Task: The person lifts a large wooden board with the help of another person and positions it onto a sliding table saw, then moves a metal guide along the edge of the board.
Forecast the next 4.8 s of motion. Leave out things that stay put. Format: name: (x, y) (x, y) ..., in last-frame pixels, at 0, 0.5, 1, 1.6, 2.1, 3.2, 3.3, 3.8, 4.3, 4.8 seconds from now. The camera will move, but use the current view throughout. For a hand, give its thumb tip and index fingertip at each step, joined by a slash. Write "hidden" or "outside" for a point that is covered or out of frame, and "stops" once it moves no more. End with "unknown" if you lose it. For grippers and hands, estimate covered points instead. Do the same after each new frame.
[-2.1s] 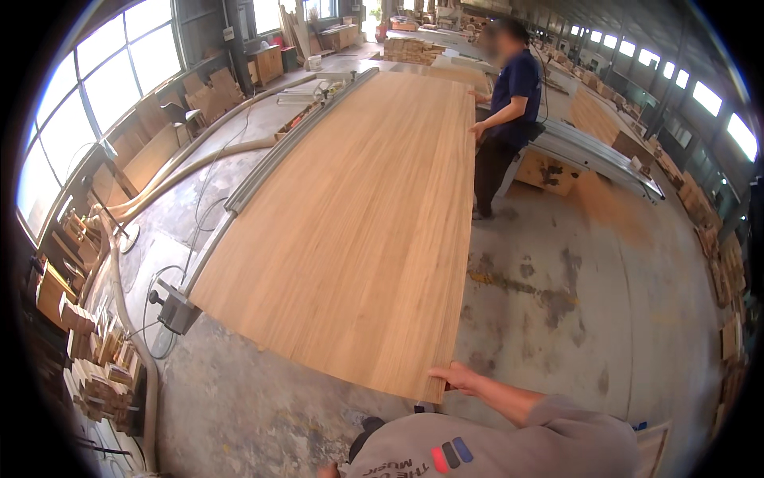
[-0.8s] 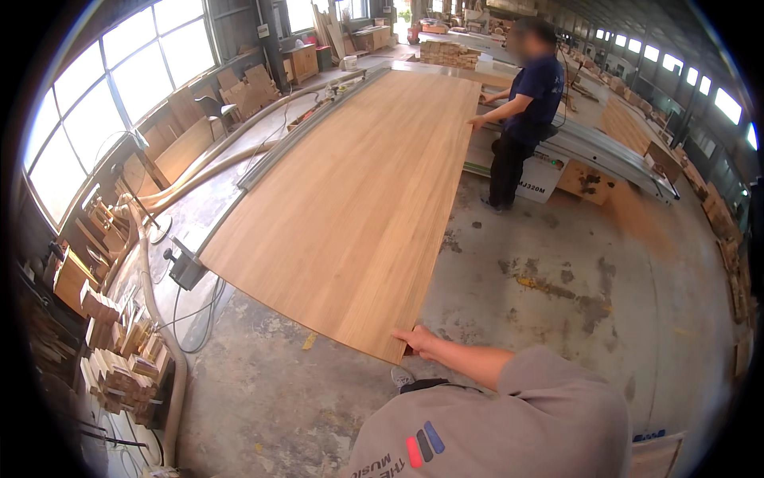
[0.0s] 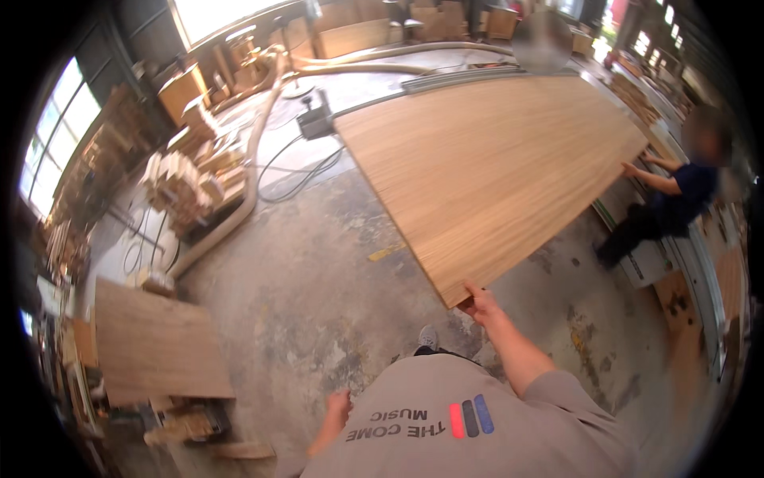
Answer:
large wooden board: (483, 161) (477, 163) (499, 154) (508, 142) (512, 145) (494, 155) (489, 159) (483, 169) stops
left hand: (352, 392)/(351, 398) (346, 400)/(348, 404) (331, 366)/(330, 367) (327, 310)/(323, 310) (328, 302)/(321, 309) (332, 223)/(329, 229) (332, 220)/(330, 227) (345, 202)/(350, 213) (317, 186)/(329, 202) (313, 188)/(324, 196)
right hand: (466, 281)/(464, 282) (477, 290)/(473, 291) (477, 302)/(475, 303) (471, 304)/(471, 306) (470, 304)/(472, 306) (498, 315)/(493, 334) (497, 312)/(494, 332) (501, 312)/(494, 329) (505, 313)/(499, 333) unknown

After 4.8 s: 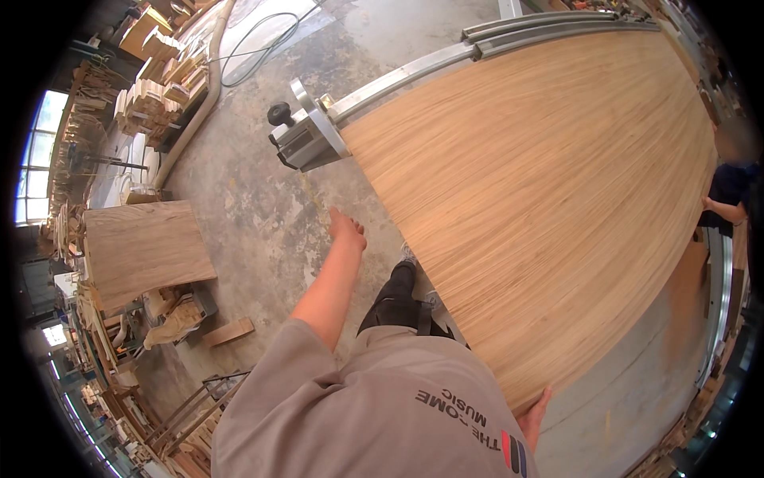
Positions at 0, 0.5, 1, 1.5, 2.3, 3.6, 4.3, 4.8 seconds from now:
large wooden board: (556, 175) (556, 172) (575, 179) (579, 178) (580, 177) (615, 218) (631, 246) (631, 240)
metal guide fence with stops: (531, 30) (531, 30) (538, 28) (544, 26) (559, 24) stops
left hand: (330, 209)/(348, 214) (245, 145)/(262, 139) (255, 146)/(268, 144) (257, 141)/(269, 140) (307, 205)/(316, 205) (384, 367)/(378, 366) (396, 384)/(390, 380) (412, 383)/(404, 379)

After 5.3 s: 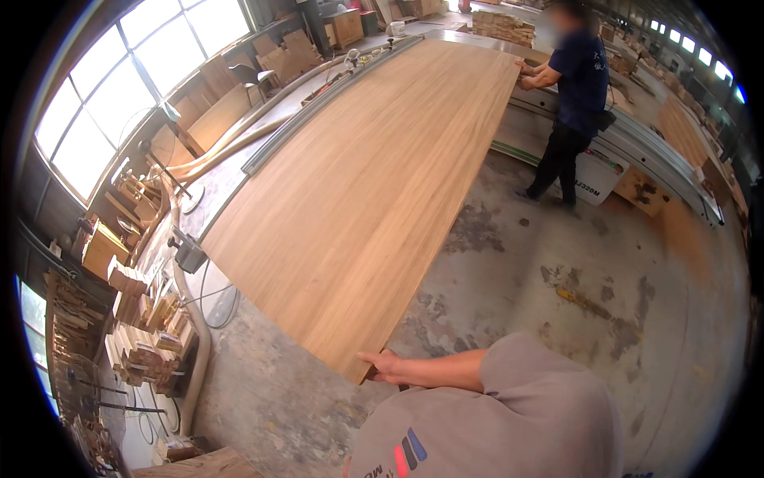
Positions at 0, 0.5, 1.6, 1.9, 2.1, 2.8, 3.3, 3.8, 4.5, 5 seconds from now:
large wooden board: (376, 173) (329, 199) (307, 177) (306, 182) (300, 177) (280, 172) (267, 172) (281, 162) (303, 160) (308, 169)
left hand: (356, 437)/(352, 440) (362, 450)/(361, 454) (217, 288)/(220, 290) (194, 212)/(196, 213) (211, 185)/(213, 188) (184, 190)/(185, 195) (218, 233)/(227, 240) (221, 233)/(229, 238) (234, 270)/(245, 276) (202, 231)/(198, 238)
right hand: (358, 355)/(359, 355) (357, 327)/(357, 328) (322, 307)/(328, 307) (312, 303)/(321, 307) (310, 298)/(319, 308) (300, 284)/(306, 295) (308, 289)/(313, 295) (304, 287)/(309, 293) (343, 332)/(341, 322) (320, 322)/(323, 317)

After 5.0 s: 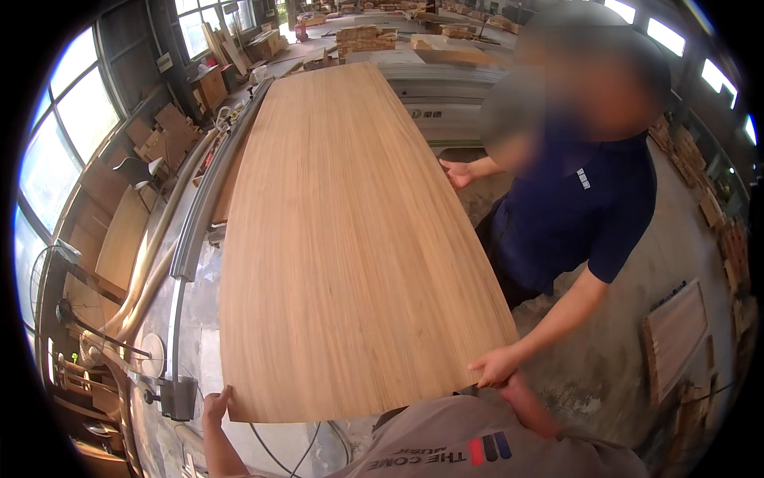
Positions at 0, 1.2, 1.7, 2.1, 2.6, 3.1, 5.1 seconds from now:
large wooden board: (340, 221) (406, 240) (461, 240) (494, 225) (500, 197) (481, 171) (526, 116)
left hand: (227, 389)/(224, 401) (316, 405)/(320, 415) (405, 402)/(412, 409) (520, 390)/(508, 397) (401, 356)/(403, 366) (426, 242)/(425, 257) (500, 142)/(504, 150)
right hand: (488, 364)/(479, 359) (557, 355)/(535, 355) (483, 403)/(467, 403) (548, 374)/(533, 370) (595, 338)/(585, 340) (620, 316)/(613, 309) (583, 154)/(578, 159)

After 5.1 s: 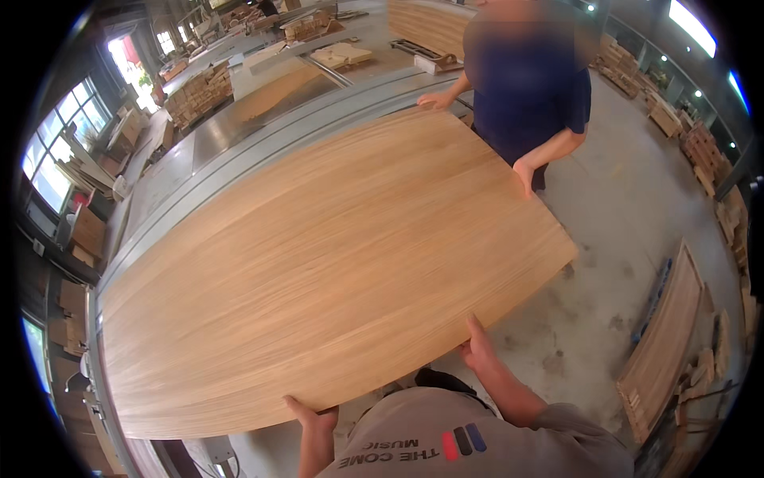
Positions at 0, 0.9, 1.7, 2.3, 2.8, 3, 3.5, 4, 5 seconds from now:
large wooden board: (334, 275) (271, 246) (265, 257) (297, 245) (322, 229) (342, 221) (378, 196) (424, 172) (489, 124)
left hand: (286, 397)/(307, 381) (247, 390)/(264, 376) (203, 403)/(220, 404) (211, 397)/(223, 388) (224, 379)/(236, 373) (233, 373)/(243, 365) (266, 369)/(277, 365) (333, 329)/(345, 327) (434, 246)/(429, 251)
right hand: (473, 315)/(465, 313) (420, 269)/(414, 273) (433, 269)/(430, 270) (443, 255)/(441, 262) (453, 240)/(451, 253) (461, 236)/(460, 250) (498, 215)/(495, 233) (537, 198)/(535, 214) (574, 148)/(570, 162)

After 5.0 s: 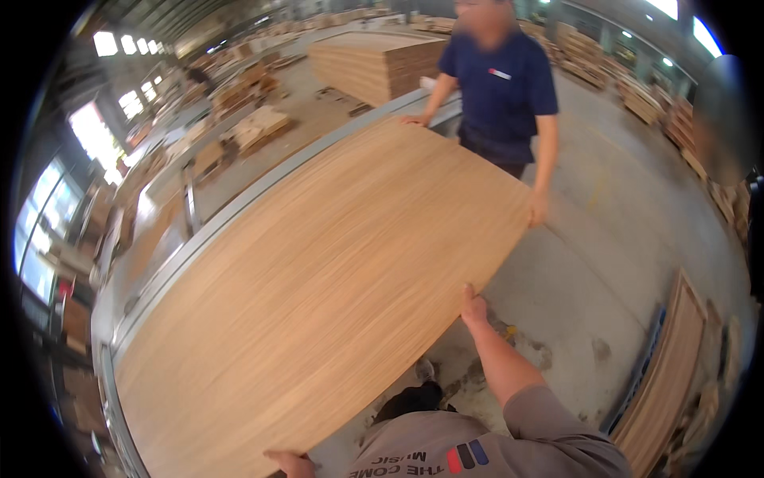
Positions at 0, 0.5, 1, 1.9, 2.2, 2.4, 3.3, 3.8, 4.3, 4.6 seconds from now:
large wooden board: (322, 299) (336, 271) (339, 260) (336, 256) (317, 276) (297, 292) (249, 290) (225, 293) (218, 306) (225, 298)
metal guide fence with stops: (123, 442) (123, 442) (123, 442) (123, 442) (123, 442) (123, 442) (123, 442) (123, 442) (123, 442) (182, 448)
left hand: (266, 449)/(277, 440) (283, 422)/(297, 419) (314, 388)/(330, 385) (380, 336)/(399, 339) (389, 350)/(401, 360) (344, 392)/(364, 399) (286, 380)/(307, 389) (248, 373)/(266, 383) (223, 380)/(236, 393) (144, 422)/(148, 429)
right hand: (468, 286)/(468, 298) (475, 266)/(473, 277) (499, 237)/(495, 245) (532, 191)/(526, 199) (508, 215)/(497, 221) (478, 248)/(466, 259) (374, 285)/(367, 299) (342, 290)/(345, 304) (305, 300)/(317, 309) (315, 299)/(328, 307)

